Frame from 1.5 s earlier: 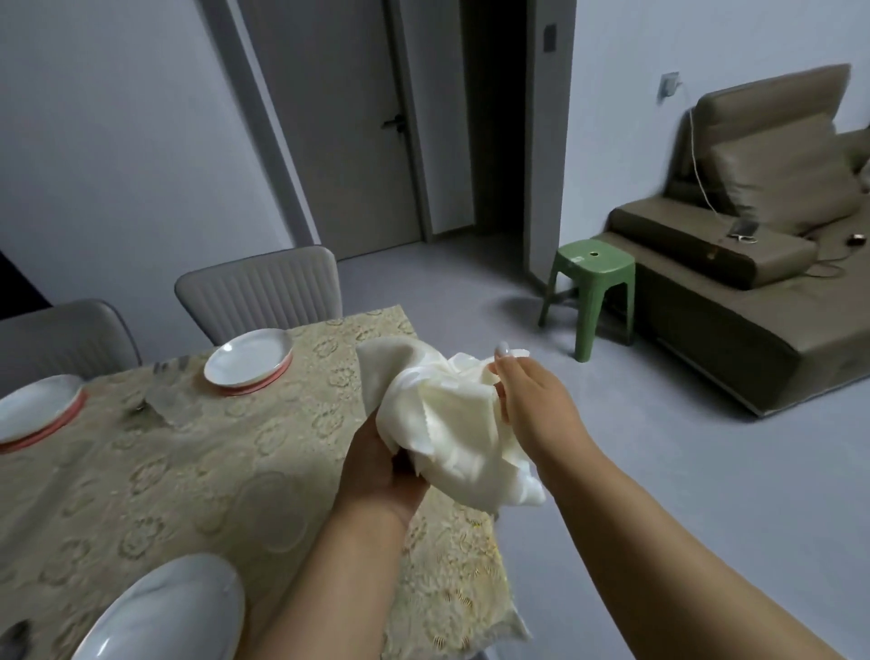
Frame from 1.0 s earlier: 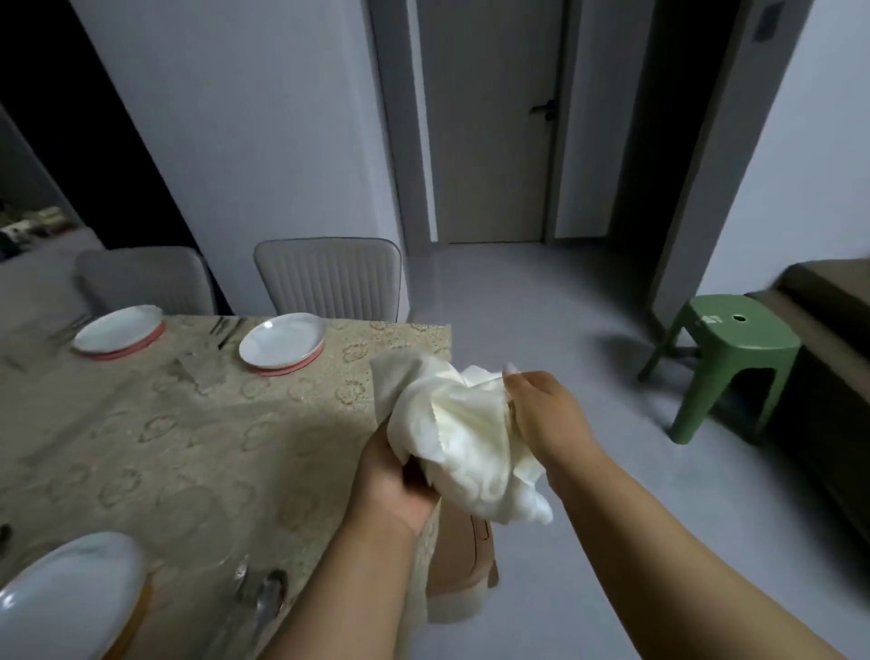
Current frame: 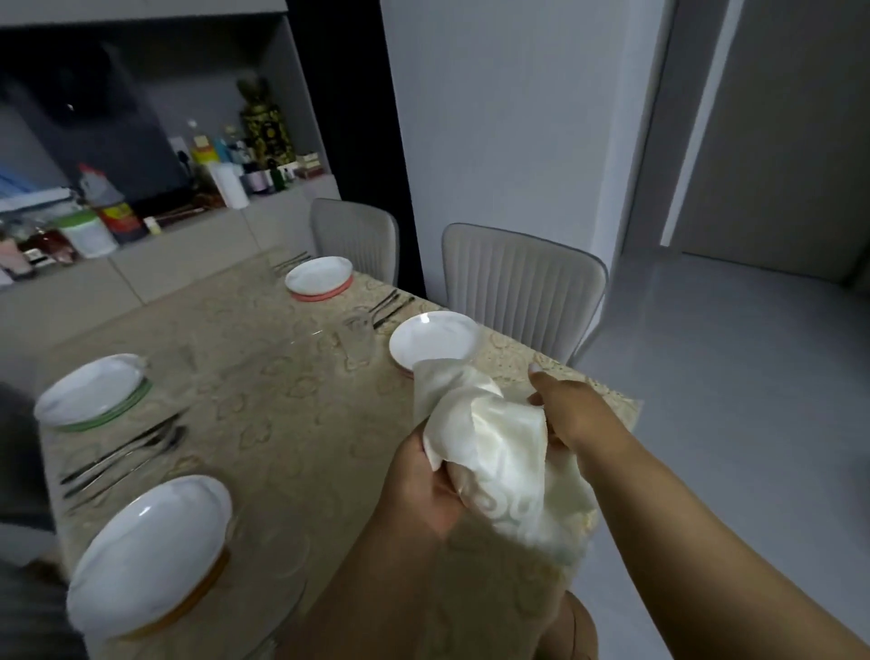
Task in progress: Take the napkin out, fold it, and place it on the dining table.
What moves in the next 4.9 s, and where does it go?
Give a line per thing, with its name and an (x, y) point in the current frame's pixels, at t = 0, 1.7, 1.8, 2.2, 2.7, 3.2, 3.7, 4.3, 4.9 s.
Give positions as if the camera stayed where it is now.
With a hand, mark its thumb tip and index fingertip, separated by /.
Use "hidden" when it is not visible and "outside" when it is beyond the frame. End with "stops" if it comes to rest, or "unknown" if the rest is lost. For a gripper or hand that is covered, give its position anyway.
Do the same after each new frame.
bunch of cream cloth napkins: (492, 456) hidden (439, 391) (417, 355) stops
cream patterned cloth napkin: hidden (443, 293) (431, 289) (410, 253) (433, 306) (394, 296) (362, 330) (375, 328) (400, 250)
right hand: (529, 357)/(523, 401) (416, 232)/(413, 241) (405, 212)/(401, 221) (371, 135)/(369, 143) (366, 243)/(378, 247) (374, 214)/(387, 232) (396, 247)/(399, 245) (418, 234)/(422, 224) (458, 107)/(446, 116)

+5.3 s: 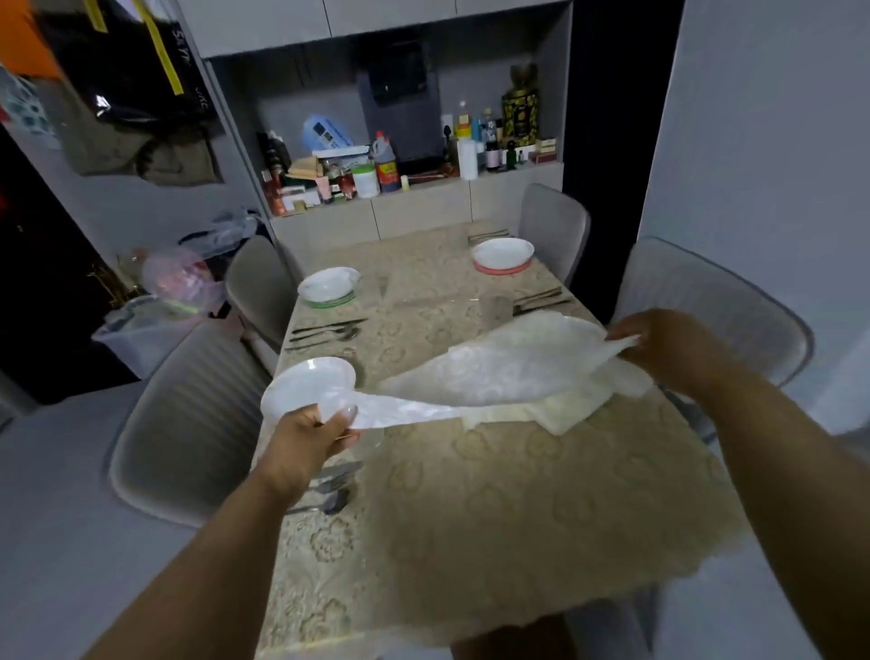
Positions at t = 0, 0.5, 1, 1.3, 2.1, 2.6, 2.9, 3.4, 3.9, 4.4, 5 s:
cream patterned cloth napkin: (496, 374) (497, 479) (504, 463) (502, 461) (502, 458) (503, 460) (511, 485) (511, 495) (515, 487) (521, 483) (524, 516)
left hand: (351, 409)/(359, 415) (361, 571)/(353, 601) (359, 514)/(359, 525) (364, 504)/(354, 507) (402, 543)/(402, 542) (397, 562)/(402, 561) (406, 610)/(414, 604) (414, 512)/(408, 513) (439, 437)/(430, 419) (459, 418)/(447, 412) (438, 502)/(434, 503)
right hand: (609, 347)/(605, 352) (639, 529)/(636, 495) (610, 454)/(621, 457) (603, 447)/(612, 442) (603, 496)/(623, 487) (610, 525)/(605, 513) (648, 553)/(642, 550) (599, 473)/(606, 468) (543, 402)/(539, 372) (536, 408)/(545, 397) (600, 466)/(599, 463)

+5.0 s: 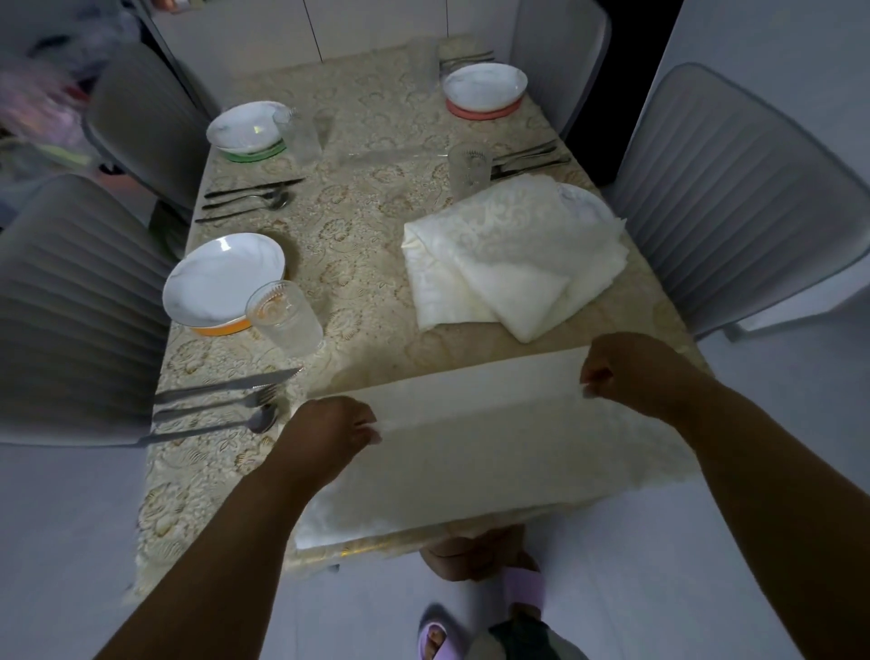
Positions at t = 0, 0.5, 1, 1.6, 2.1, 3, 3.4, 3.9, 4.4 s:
cream patterned cloth napkin: (483, 442) (484, 447) (484, 452) (479, 453) (473, 453) (476, 452) (529, 441) (550, 446) (545, 438)
left hand: (380, 427)/(376, 427) (371, 505)/(389, 493) (409, 495)/(395, 468) (432, 450)/(410, 405) (364, 439)/(338, 398) (329, 458)/(313, 459) (402, 401)/(406, 395) (569, 408)/(548, 386) (501, 392)/(494, 360)
right hand: (580, 385)/(579, 380) (608, 476)/(595, 466) (560, 474)/(557, 451) (502, 427)/(514, 394) (574, 398)/(607, 361) (428, 458)/(452, 403) (438, 435)/(449, 404) (608, 357)/(562, 398) (579, 407)/(601, 426)

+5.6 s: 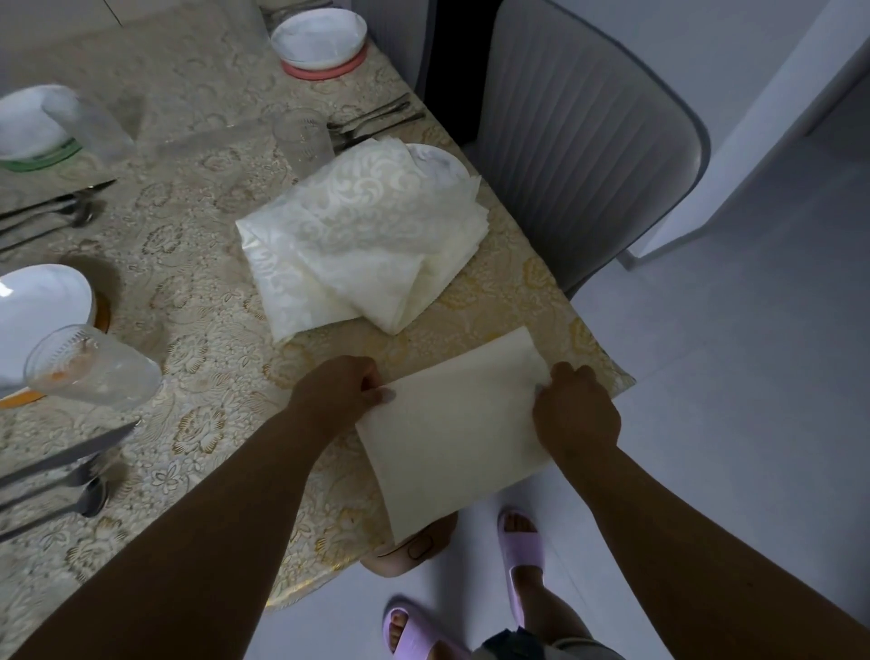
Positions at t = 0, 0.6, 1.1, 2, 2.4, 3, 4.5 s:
cream patterned cloth napkin: (455, 429) (459, 424) (273, 294) (286, 433) (290, 422) (289, 416) (277, 397)
left hand: (393, 390)/(374, 393) (485, 363)/(457, 356) (200, 335)/(172, 329) (254, 491)/(241, 531) (247, 459)/(243, 497) (315, 470)/(302, 431) (215, 410)/(211, 432)
right hand: (548, 379)/(556, 374) (503, 389)/(530, 346) (343, 287)/(357, 272) (333, 361)/(328, 431) (336, 404)/(368, 411) (336, 388)/(364, 392) (314, 350)/(336, 367)

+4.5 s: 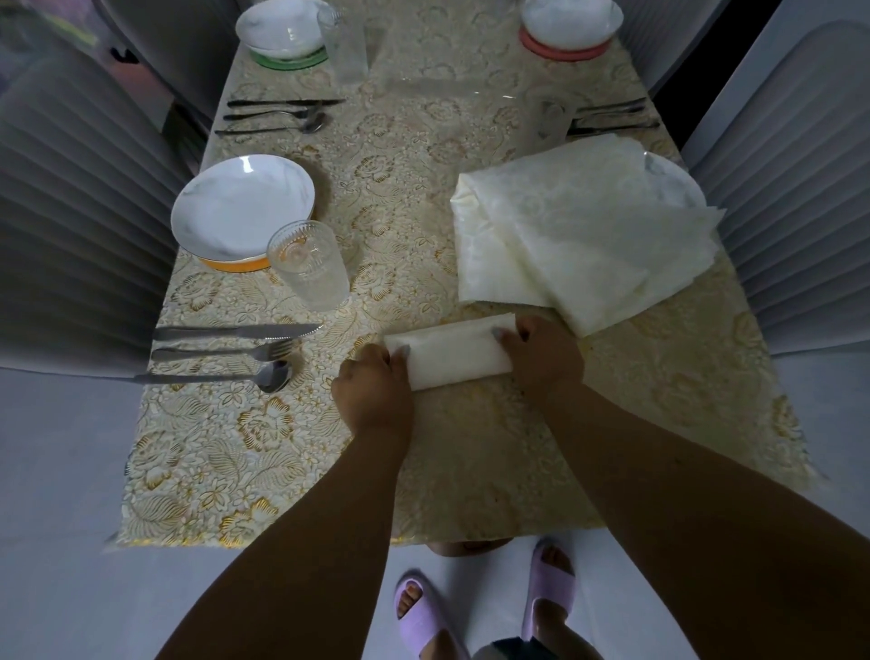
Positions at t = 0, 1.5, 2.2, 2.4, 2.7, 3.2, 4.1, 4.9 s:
cream patterned cloth napkin: (453, 352) (445, 355) (297, 443) (314, 437) (307, 437) (306, 440) (325, 443) (325, 443)
cream patterned cloth napkin: hidden hidden hidden hidden hidden hidden (608, 210) (566, 175)
left hand: (397, 343)/(380, 360) (435, 345)/(406, 326) (223, 440)/(189, 412) (283, 452)/(290, 421) (287, 454)/(271, 404) (271, 446)/(253, 386) (623, 280)/(591, 241) (516, 101)/(526, 122)
right hand: (501, 323)/(522, 348) (456, 356)/(461, 309) (309, 413)/(330, 418) (320, 417)/(342, 396) (315, 451)/(330, 408) (303, 451)/(328, 381) (629, 239)/(628, 253) (595, 220)/(600, 232)

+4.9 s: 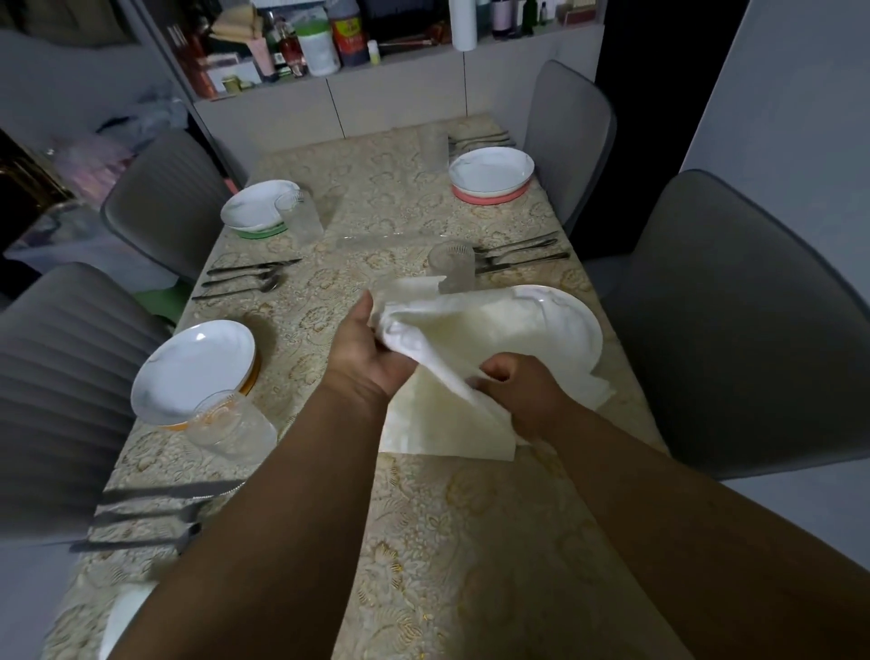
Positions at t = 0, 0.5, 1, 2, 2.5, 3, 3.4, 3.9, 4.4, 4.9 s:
bunch of cream cloth napkins: (469, 408) (493, 385) (454, 385) stops
cream patterned cloth napkin: (435, 340) (392, 299) (334, 243) (350, 219) (401, 459) (389, 536) (396, 497) (411, 480) (480, 543) (481, 543)
right hand: (464, 378)/(473, 386) (553, 349)/(555, 352) (507, 267)/(504, 289) (605, 111)/(581, 110) (638, 486)/(649, 473) (609, 500)/(585, 504) (537, 451)/(537, 462) (569, 482)/(612, 490) (681, 581)/(742, 596) (467, 551)/(484, 513)

